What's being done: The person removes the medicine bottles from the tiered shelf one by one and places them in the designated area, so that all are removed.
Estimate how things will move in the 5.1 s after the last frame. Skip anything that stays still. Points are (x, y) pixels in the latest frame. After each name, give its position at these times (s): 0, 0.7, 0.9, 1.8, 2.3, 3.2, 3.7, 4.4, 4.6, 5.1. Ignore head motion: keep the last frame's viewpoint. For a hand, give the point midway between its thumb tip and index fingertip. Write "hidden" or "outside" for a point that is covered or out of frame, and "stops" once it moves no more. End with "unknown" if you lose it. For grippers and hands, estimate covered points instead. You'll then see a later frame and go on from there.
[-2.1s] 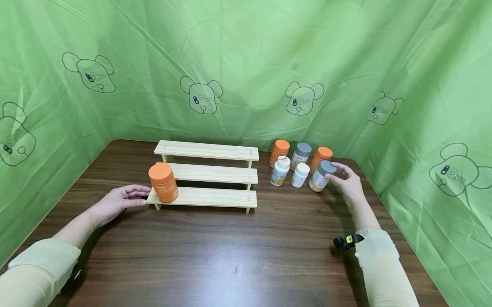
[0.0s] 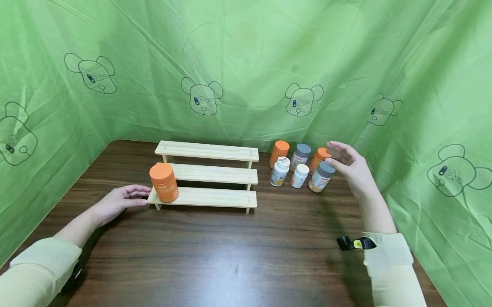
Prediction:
right hand: (329, 151) (311, 139) (302, 138) (251, 149) (216, 157) (181, 172) (169, 177) (159, 174) stops

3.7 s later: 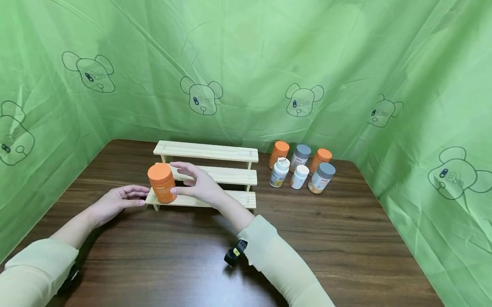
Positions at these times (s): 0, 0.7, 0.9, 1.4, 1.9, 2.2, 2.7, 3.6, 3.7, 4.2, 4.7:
orange medicine bottle: (162, 182) (163, 183) (162, 183) (163, 184) (171, 185) (181, 182) (201, 178) (246, 180) (251, 180) (268, 184) (279, 190)
right hand: (167, 178) (157, 175) (156, 174) (156, 175) (164, 176) (176, 172) (198, 167) (247, 170) (252, 171) (272, 176) (282, 182)

